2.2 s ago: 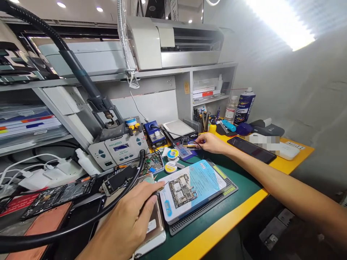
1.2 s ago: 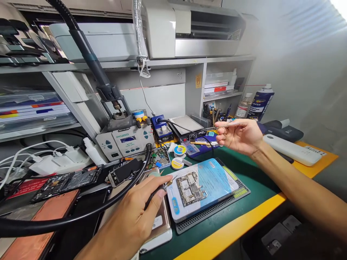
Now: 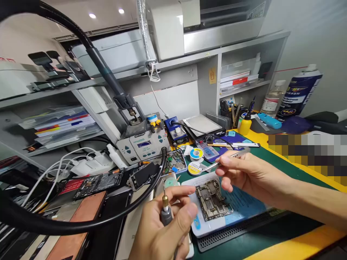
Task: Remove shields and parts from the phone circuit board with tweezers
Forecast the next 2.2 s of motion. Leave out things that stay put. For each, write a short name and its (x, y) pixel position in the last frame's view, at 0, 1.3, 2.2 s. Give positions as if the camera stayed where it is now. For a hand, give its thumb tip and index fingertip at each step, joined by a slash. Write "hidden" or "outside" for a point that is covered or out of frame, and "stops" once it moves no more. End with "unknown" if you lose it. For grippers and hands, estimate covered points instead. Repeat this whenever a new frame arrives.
metal tweezers: (218, 164) (192, 215) (199, 225)
grey rotary grinding pen with brass tip: hidden (158, 224) (148, 233)
right hand: (216, 160)/(218, 171) (185, 209)/(199, 231) (189, 213)/(193, 233)

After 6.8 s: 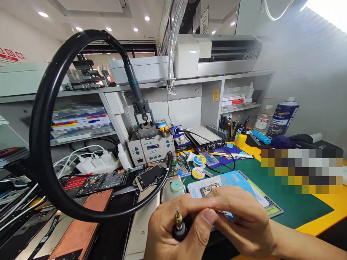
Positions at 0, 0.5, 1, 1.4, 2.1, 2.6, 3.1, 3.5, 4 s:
metal tweezers: hidden hidden (214, 211) (204, 203) (204, 200) (203, 199) (202, 199) (202, 201) (223, 205)
grey rotary grinding pen with brass tip: hidden hidden hidden (179, 232) (178, 231) (180, 231) (179, 232) (177, 234) (172, 230)
right hand: (208, 214)/(198, 209) (210, 215)/(197, 210) (206, 215)/(194, 206) (205, 210)/(200, 213) (201, 205)/(202, 210) (201, 203)/(202, 212) (200, 203)/(202, 211) (200, 206)/(202, 213) (207, 189)/(208, 204)

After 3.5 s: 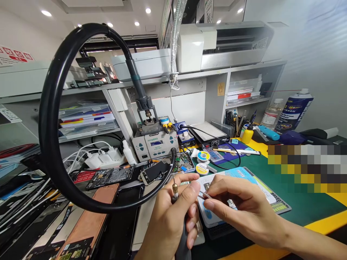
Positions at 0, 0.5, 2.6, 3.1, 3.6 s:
metal tweezers: (206, 196) (228, 201) (239, 155) (241, 156) (246, 150)
grey rotary grinding pen with brass tip: (182, 227) (177, 223) hidden hidden (180, 192)
left hand: (204, 174)/(198, 178) (194, 171)/(187, 189) unknown
right hand: (204, 201)/(207, 208) (211, 184)/(212, 199) (226, 168)/(233, 172) (228, 167)/(234, 173) (232, 160)/(235, 164)

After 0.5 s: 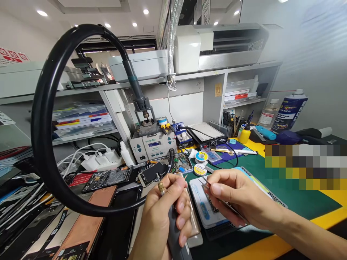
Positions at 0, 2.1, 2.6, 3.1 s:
metal tweezers: (225, 201) (236, 155) (239, 156) (243, 150)
grey rotary grinding pen with brass tip: (173, 225) hidden hidden (178, 193)
right hand: (208, 185)/(210, 200) (224, 168)/(231, 172) (226, 168)/(231, 173) (230, 160)/(233, 165)

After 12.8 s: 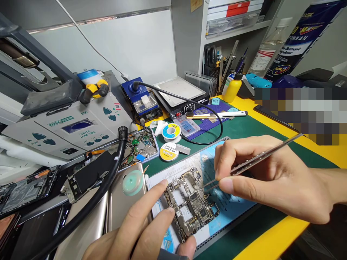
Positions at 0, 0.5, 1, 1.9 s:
metal tweezers: (252, 161) (252, 161) (250, 151) (275, 153)
right hand: (206, 189)/(228, 189) (208, 192)/(229, 190) (217, 194)/(227, 175) (258, 206)/(231, 180)

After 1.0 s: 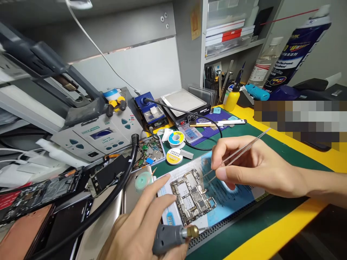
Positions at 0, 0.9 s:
metal tweezers: (237, 155) (255, 156)
right hand: (211, 188)/(220, 175) (238, 195)/(223, 178)

